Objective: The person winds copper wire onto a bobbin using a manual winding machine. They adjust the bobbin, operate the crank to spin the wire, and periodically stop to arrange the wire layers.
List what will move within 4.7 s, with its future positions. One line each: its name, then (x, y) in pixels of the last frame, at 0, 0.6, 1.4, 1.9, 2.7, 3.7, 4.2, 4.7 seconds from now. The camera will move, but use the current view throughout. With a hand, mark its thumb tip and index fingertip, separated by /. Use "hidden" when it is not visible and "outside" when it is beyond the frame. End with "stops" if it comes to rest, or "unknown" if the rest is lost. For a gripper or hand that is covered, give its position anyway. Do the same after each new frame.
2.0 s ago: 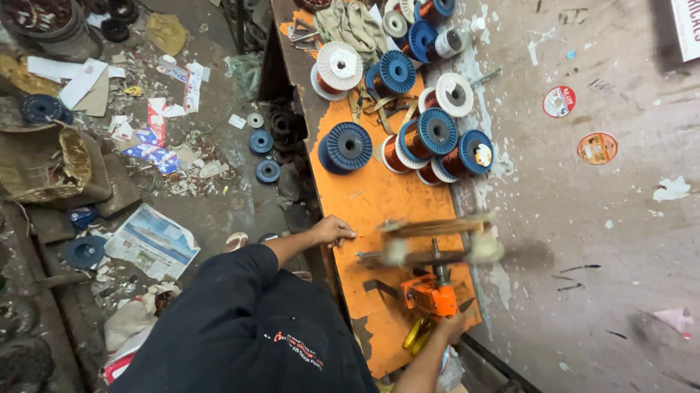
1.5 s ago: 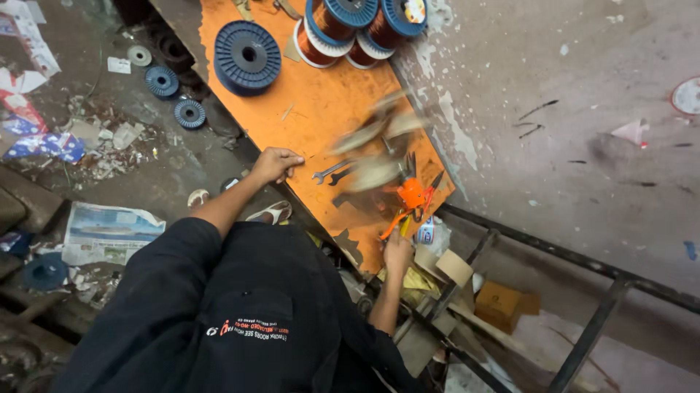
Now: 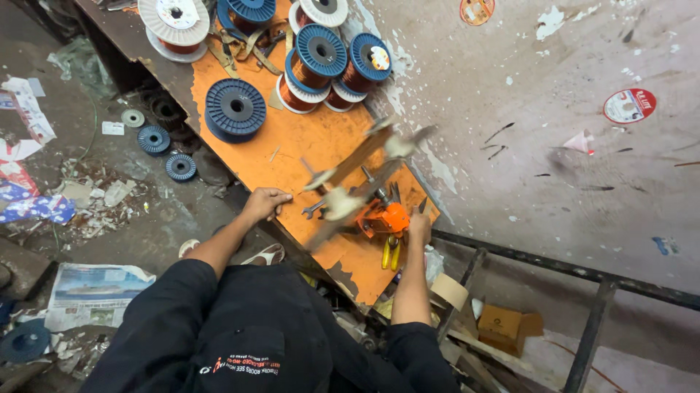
wooden winding arm with cream bobbins and copper coil: (366, 177) (378, 167) (355, 169) (355, 169) (355, 169) (355, 169) (351, 169) (359, 165)
orange crank handle: (413, 216) (393, 236) hidden hidden hidden hidden hidden hidden
dark metal scissors: (396, 199) (394, 206) (393, 214) (399, 213) (421, 199) (419, 184) (410, 183) (410, 183)
left hand: (289, 196)/(290, 201) (295, 193)/(296, 197) (330, 216)/(352, 224) outside (358, 136)/(347, 114) (349, 75)/(349, 77) (362, 152)/(346, 162) (379, 163)/(372, 147)
right hand: (414, 202)/(421, 208) (388, 216)/(394, 214) (396, 228)/(400, 223) (391, 234)/(404, 222) (414, 231)/(424, 213) (408, 202)/(426, 175) (410, 207)/(410, 203) (412, 181)/(416, 174)

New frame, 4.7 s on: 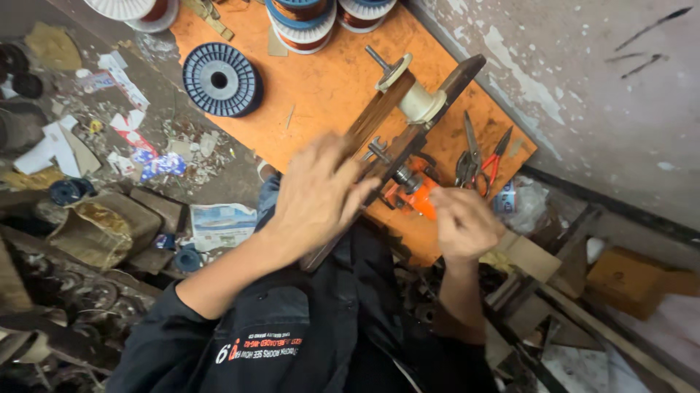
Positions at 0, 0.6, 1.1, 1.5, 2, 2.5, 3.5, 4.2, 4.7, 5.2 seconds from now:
wooden winding arm with cream bobbins and copper coil: (385, 140) (386, 145) (383, 150) (376, 150) (363, 156) (363, 151) (356, 150) (357, 151) (359, 149) (354, 148)
left hand: (372, 188)/(362, 162) (346, 171)/(349, 149) (346, 174)/(345, 157) (353, 167)/(356, 150) (351, 151)/(356, 146) (331, 173)/(342, 159) (336, 147)/(345, 141) (345, 148)/(349, 138) (338, 143)/(336, 129) (272, 158)/(309, 169)
right hand: (437, 191)/(439, 184) (423, 143)/(417, 131) (380, 158)/(359, 138) (374, 147)/(366, 141) (344, 169)/(350, 165) (363, 156)/(369, 146) (341, 162)/(348, 155) (346, 161)/(352, 154) (411, 166)/(411, 158) (449, 198)/(461, 181)

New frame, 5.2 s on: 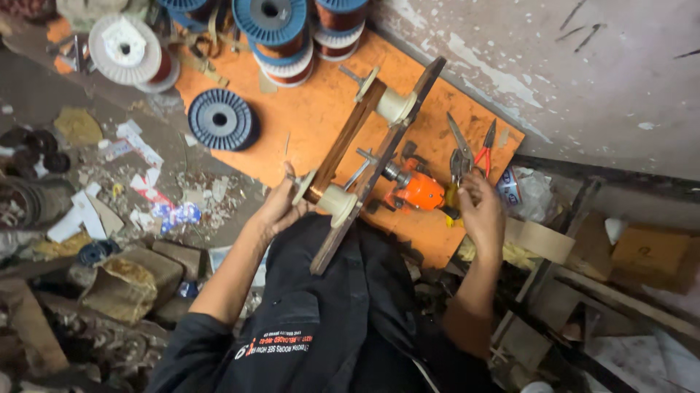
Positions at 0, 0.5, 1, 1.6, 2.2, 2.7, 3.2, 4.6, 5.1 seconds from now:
wooden winding arm with cream bobbins and copper coil: (361, 151) (376, 132) (419, 121) (395, 130) (394, 130) (394, 138) (388, 127) (391, 128) (389, 137)
orange crank handle: hidden (435, 208) (446, 204) (430, 221) (470, 225) (487, 182) (451, 192) (441, 206) (494, 195)
thin copper wire strand: (300, 196) (318, 218) (309, 232) (310, 213) (332, 183) stops
left hand: (287, 165)/(321, 175) (300, 251)/(305, 247) (302, 235)/(306, 231) (304, 217)/(308, 215) (325, 186)/(328, 185) stops
right hand: (457, 192)/(467, 176) (426, 214)/(445, 207) (434, 204)/(449, 202) (414, 230)/(434, 230) (492, 206)/(492, 226) (526, 153)/(514, 173) (451, 181)/(455, 188) (445, 200)/(448, 215) (546, 172)/(535, 187)

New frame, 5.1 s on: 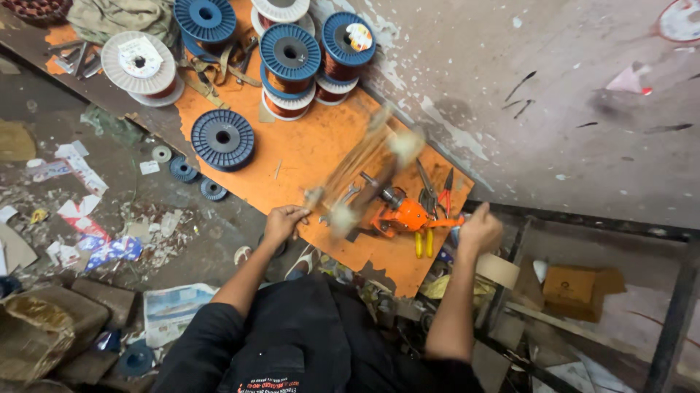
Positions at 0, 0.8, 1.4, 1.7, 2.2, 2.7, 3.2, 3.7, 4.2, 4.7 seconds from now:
wooden winding arm with cream bobbins and copper coil: (363, 175) (374, 169) (382, 167) (373, 172) (369, 169) (379, 171) (380, 166) (376, 186) (379, 170) (377, 179)
orange crank handle: (448, 223) (431, 240) (409, 237) (428, 248) (440, 206) (448, 240) (413, 238) (459, 212) (431, 248) (418, 230)
right hand: (485, 203)/(477, 217) (450, 242)/(450, 260) (413, 233)/(418, 246) (444, 250)/(444, 265) (430, 202)/(436, 201) (477, 231)/(472, 247) (415, 234)/(420, 243) (480, 195)/(475, 211) (445, 250)/(445, 264) (421, 215)/(427, 225)

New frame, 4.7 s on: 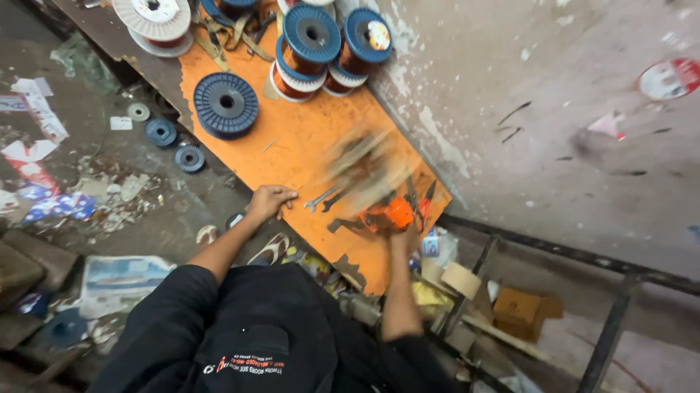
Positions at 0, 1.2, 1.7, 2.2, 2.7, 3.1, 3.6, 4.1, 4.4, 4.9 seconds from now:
orange crank handle: (396, 229) (429, 242) (388, 238) (440, 221) (391, 238) (421, 242) (425, 211) (388, 245) (404, 254) (436, 227)
right hand: (402, 215)/(405, 225) (455, 233)/(449, 248) (386, 231)/(384, 245) (455, 219)/(448, 216) (391, 234)/(381, 245) (431, 260)/(432, 250) (417, 212)/(422, 199) (376, 253)/(386, 250) (398, 266)/(403, 264) (438, 228)/(443, 224)

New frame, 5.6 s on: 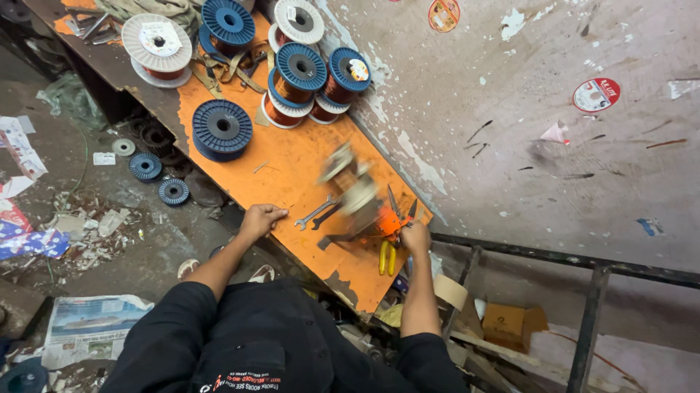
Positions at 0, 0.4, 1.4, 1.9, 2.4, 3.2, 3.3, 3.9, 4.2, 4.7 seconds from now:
wooden winding arm with cream bobbins and copper coil: (350, 183) (361, 178) (343, 189) (341, 177) (350, 194) (347, 193) (338, 185) (333, 167) (342, 172) (346, 178)
orange crank handle: (407, 224) (393, 236) hidden hidden hidden hidden hidden hidden hidden hidden
thin copper wire strand: (290, 211) (291, 211) (308, 211) (293, 217) hidden hidden hidden hidden hidden hidden
left hand: (286, 212)/(284, 217) (287, 212)/(285, 219) (303, 211)/(305, 215) (288, 218)/(285, 223) (219, 98)/(218, 95) (248, 36)/(246, 37) (269, 74)/(266, 72) (308, 180)/(304, 173) (331, 226)/(335, 214) (338, 229)/(344, 218)
right hand: (399, 222)/(403, 222) (385, 232)/(389, 224) (368, 253)/(376, 242) (349, 158)/(353, 150) (353, 163)/(354, 160) (350, 166)/(352, 160) (342, 160)/(344, 155) (336, 169)/(345, 152) (331, 236)/(336, 201) (355, 234)/(353, 227)

